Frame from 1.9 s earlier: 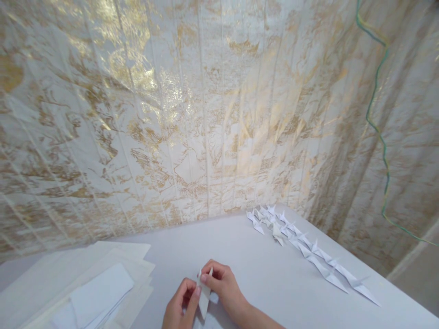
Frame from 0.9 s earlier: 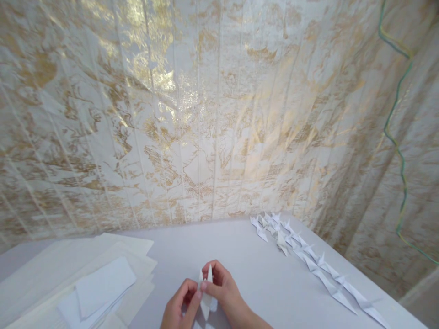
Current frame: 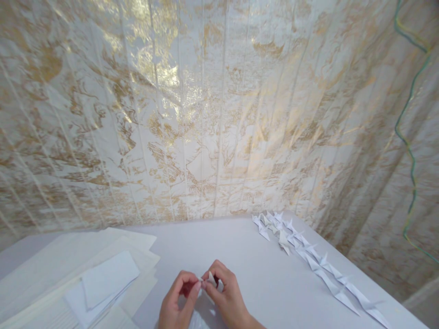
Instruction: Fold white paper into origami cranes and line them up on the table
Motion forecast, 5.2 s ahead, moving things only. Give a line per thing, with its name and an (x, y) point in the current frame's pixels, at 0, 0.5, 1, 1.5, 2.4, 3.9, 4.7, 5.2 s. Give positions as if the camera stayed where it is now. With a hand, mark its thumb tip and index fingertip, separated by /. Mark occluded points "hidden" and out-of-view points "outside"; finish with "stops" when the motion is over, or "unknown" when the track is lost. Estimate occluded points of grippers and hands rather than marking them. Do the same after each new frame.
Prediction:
white origami paper crane: (209, 285) (206, 287) (211, 284) (212, 284) (210, 291) (209, 302) (210, 304) (211, 305)
left hand: (199, 282)/(198, 288) (199, 281)/(196, 297) (200, 279)/(200, 293) (202, 279)/(203, 292) (203, 284)/(203, 295) (202, 283)/(200, 295) (205, 286)/(201, 296) (205, 287)/(201, 299)
right hand: (201, 280)/(203, 287) (200, 287)/(196, 292) (202, 284)/(197, 286) (205, 282)/(200, 285) (203, 277)/(208, 287) stops

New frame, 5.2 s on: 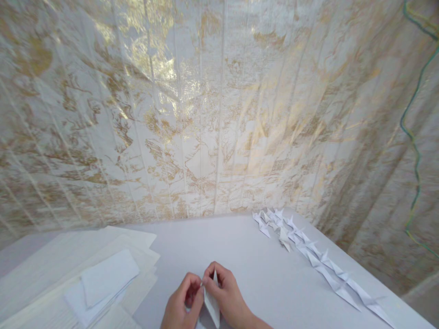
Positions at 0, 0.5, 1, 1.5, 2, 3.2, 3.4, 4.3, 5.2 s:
white origami paper crane: (211, 302) (209, 304) (210, 303) (198, 288) (196, 291) (203, 287) (202, 287) (202, 288) (200, 270)
left hand: (205, 284)/(201, 296) (203, 282)/(199, 298) (205, 283)/(202, 298) (194, 272)/(193, 284) (191, 272)/(190, 268) (202, 278)/(200, 289) (202, 278)/(199, 289) (195, 277)/(191, 273) (197, 278)/(193, 285)
right hand: (202, 276)/(206, 285) (200, 276)/(205, 287) (201, 275)/(207, 286) (208, 274)/(204, 263) (203, 286)/(199, 285) (203, 274)/(207, 281) (201, 276)/(206, 280) (202, 280)/(204, 261) (202, 277)/(209, 285)

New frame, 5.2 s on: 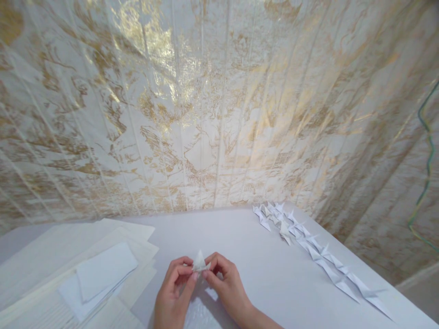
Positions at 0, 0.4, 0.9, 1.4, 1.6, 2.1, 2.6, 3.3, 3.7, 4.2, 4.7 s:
white origami paper crane: (200, 264) (201, 267) (204, 275) (207, 274) (206, 275) (209, 275) (212, 278) (211, 277) (207, 274) (204, 269) (203, 271)
left hand: (197, 272)/(193, 279) (198, 271)/(193, 272) (211, 279)/(204, 285) (211, 280)/(207, 292) (213, 284)/(211, 293) (213, 281)/(209, 296) (206, 276)/(204, 296) (206, 276)/(203, 293) (201, 271)/(202, 285) (201, 271)/(202, 269) (203, 273)/(203, 267)
right hand: (202, 272)/(209, 279) (200, 272)/(207, 264) (203, 268)/(207, 274) (206, 265)/(211, 273) (205, 266)/(210, 274) (209, 260)/(213, 273) (215, 255)/(211, 276) (218, 249)/(213, 271) (217, 258)/(211, 270) (209, 265)/(213, 253) (206, 271)/(208, 262)

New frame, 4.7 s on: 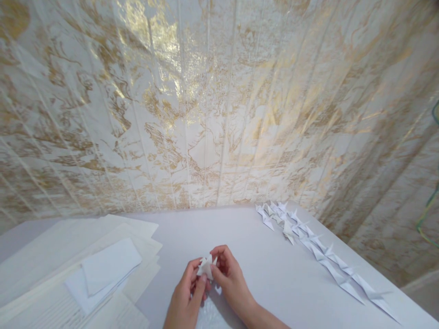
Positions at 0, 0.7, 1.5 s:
left hand: (207, 270)/(206, 264) (210, 274)/(211, 275) (203, 268)/(200, 265)
right hand: (210, 269)/(212, 259) (206, 266)/(210, 268) (209, 275)/(210, 263)

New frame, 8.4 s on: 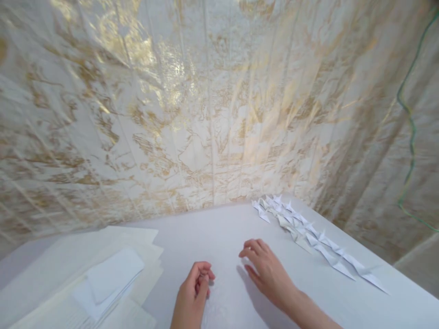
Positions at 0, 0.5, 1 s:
left hand: (210, 271)/(211, 271) (128, 294)/(130, 291) outside
right hand: (252, 265)/(240, 260) (229, 286)/(217, 283) (225, 285)/(217, 288)

